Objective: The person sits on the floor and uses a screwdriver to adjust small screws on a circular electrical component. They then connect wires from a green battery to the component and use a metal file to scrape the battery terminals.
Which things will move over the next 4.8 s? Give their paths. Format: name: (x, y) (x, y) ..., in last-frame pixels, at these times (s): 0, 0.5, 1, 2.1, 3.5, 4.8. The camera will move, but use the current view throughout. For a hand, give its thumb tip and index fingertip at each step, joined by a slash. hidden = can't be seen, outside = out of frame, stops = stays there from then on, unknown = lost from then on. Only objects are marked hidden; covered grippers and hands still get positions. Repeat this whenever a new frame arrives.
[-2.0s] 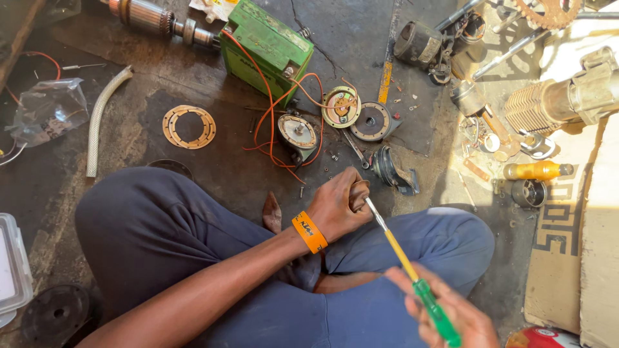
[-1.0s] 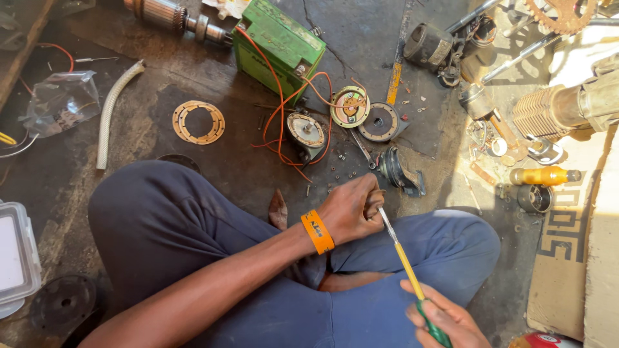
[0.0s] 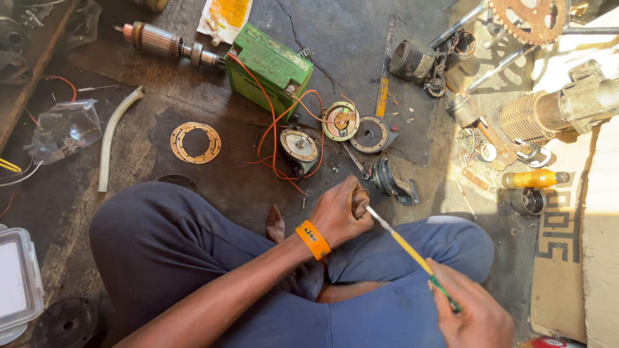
green-handled screwdriver: (416, 257) (418, 280) (421, 281) (423, 295) (411, 294) (420, 261)
round metal horn housing: (360, 202) (385, 204) (378, 213) (373, 221) (369, 221) (362, 207)
left hand: (366, 208)/(356, 197) (376, 222)/(394, 200) (383, 230)/(383, 201) (383, 235)/(380, 215) (384, 227)/(378, 218) (367, 205)/(364, 203)
right hand: (427, 291)/(429, 263) (428, 309)/(415, 293) (436, 316)/(424, 294) (446, 329)/(439, 310) (437, 335)/(414, 311) (443, 302)/(438, 268)

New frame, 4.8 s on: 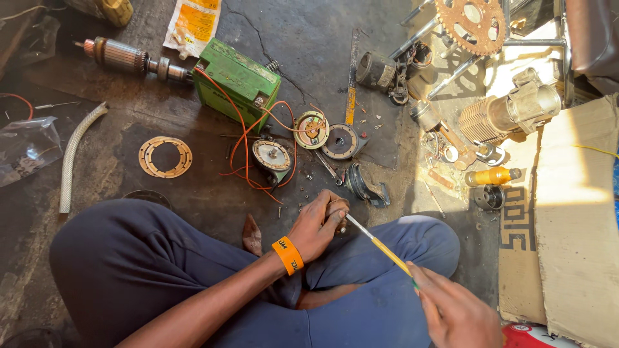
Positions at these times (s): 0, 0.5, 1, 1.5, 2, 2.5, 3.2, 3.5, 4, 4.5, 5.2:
green-handled screwdriver: (396, 261) (399, 275) (410, 273) (393, 263) (392, 261) (375, 264) (382, 255) (352, 231) (332, 230) (313, 228) (313, 228)
round metal horn housing: (338, 213) (346, 213) (345, 212) (341, 208) (341, 204) (348, 196) (351, 208) (315, 173) (314, 172) (331, 196) (324, 202)
left hand: (342, 210)/(339, 208) (351, 212)/(347, 210) (351, 208)/(348, 207) (345, 205)/(343, 203) (345, 202)/(342, 201) (354, 199)/(347, 193) (355, 208)/(353, 204) (319, 164)/(317, 157) (320, 166)/(313, 158) (330, 197)/(336, 180) (323, 190)/(326, 181)
right hand: (420, 299)/(412, 266) (425, 295)/(405, 287) (441, 288)/(432, 275) (410, 295)/(411, 268) (425, 286)/(412, 266) (381, 277)/(375, 269) (386, 266)/(375, 260) (350, 224)/(346, 213) (307, 229)/(309, 221) (343, 183)/(320, 182) (341, 181)/(316, 186)

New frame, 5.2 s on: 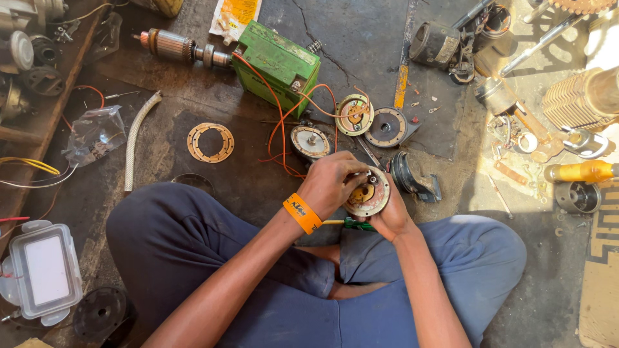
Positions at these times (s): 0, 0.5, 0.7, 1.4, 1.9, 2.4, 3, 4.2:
round metal horn housing: (367, 191) (371, 189) (381, 188) (383, 190) (379, 192) (375, 193) (390, 181) (376, 191)
silver metal contact strip: (364, 176) (346, 153) (338, 176) hidden hidden hidden hidden hidden
left hand: (363, 179)/(366, 170) (347, 161)/(343, 152) (338, 173)/(336, 170) (342, 170)/(341, 167) (362, 190)/(362, 180) (361, 186)/(357, 183) (333, 183)/(330, 183) (370, 188)/(371, 179)
right hand: (386, 170)/(359, 174) (387, 168)/(352, 176) (399, 168)/(367, 173) (400, 168)/(366, 173) (397, 172)/(371, 170) (393, 171)/(366, 172) (406, 161)/(370, 165) (392, 171)/(372, 169)

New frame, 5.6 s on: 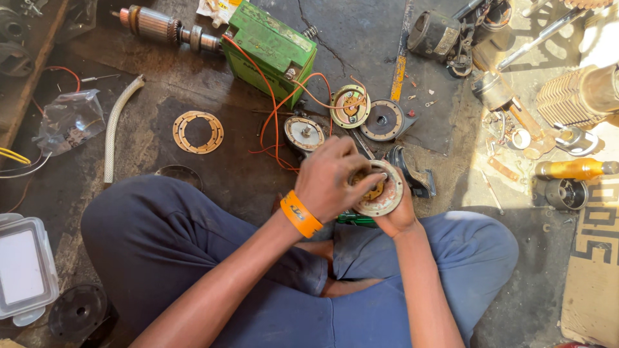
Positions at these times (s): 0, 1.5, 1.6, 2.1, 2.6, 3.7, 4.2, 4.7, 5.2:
round metal horn housing: (377, 189) (403, 175) (404, 171) (440, 139) (446, 133) (407, 208) (412, 209) stops
left hand: (381, 178)/(364, 169) (340, 170)/(331, 171) (342, 166)/(331, 168) (346, 169)/(342, 170) (344, 173)/(340, 174) (387, 169)/(382, 178) (394, 194)/(388, 189) (393, 212)/(392, 191) (387, 212)/(390, 193)
right hand: (394, 166)/(371, 162) (433, 156)/(389, 149) (441, 158)/(406, 149) (430, 147)/(444, 121) (443, 127)/(451, 121) (452, 206)/(403, 179) (463, 206)/(413, 182) (462, 210)/(414, 191) (464, 213)/(416, 194)

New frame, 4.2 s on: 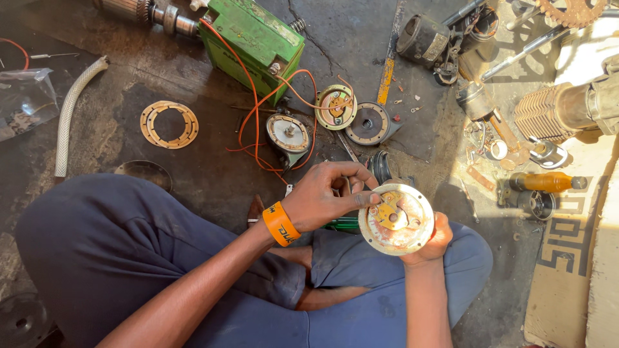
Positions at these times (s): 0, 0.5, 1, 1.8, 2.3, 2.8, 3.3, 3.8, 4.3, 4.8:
round metal horn housing: (396, 219) (395, 223) (394, 223) (394, 193) (370, 208) stops
green battery: (251, 47) (251, 47) (251, 47) (251, 47) (251, 47) (251, 47) (271, 58) (258, 64) (253, 71) (259, 115)
black snail-shaped horn cover: (381, 166) (381, 166) (381, 166) (381, 166) (400, 171) (404, 165) stops
orange battery wires: (256, 108) (256, 108) (256, 108) (256, 108) (256, 108) (256, 108) (256, 108) (277, 106) (279, 116) (283, 142)
left hand: (377, 202)/(371, 196) (376, 220)/(375, 198) (370, 220)/(373, 199) (334, 140)/(329, 124) (306, 98)/(301, 85) (265, 68)/(261, 60) (249, 66)/(292, 13) (249, 91)/(263, 24) (260, 109)/(241, 46) (268, 143)/(248, 88)
right hand: (442, 214)/(394, 187) (440, 217)/(395, 195) (442, 219)/(396, 198) (429, 175)/(396, 165) (385, 198)/(385, 181) (280, 210)/(274, 188) (273, 202)/(270, 195) (294, 161)/(314, 148) (305, 159)/(321, 137) (341, 154)/(349, 146)

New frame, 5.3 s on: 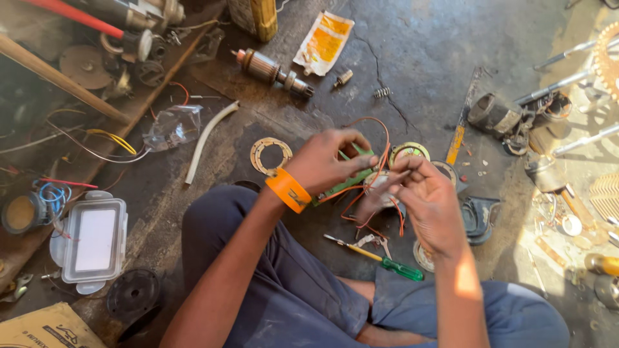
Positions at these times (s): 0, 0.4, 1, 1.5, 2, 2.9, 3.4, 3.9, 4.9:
brown sandpaper piece: (378, 196) (360, 170) (347, 178) (324, 181) (317, 175) (342, 152) (333, 155) stops
left hand: (376, 156)/(368, 150) (349, 172)/(346, 159) (343, 161)/(340, 144) (336, 158)/(335, 133) (334, 148)/(329, 146) (337, 158)/(352, 130) (324, 165)/(339, 154) (319, 176)/(341, 154) (316, 177)/(339, 154)
right hand: (395, 192)/(397, 172) (365, 176)/(371, 161) (351, 192)/(363, 189) (322, 184)/(324, 180) (317, 170)/(319, 158) (351, 159)/(355, 163) (347, 158)/(355, 154) (439, 186)/(435, 181) (440, 247)/(445, 237)

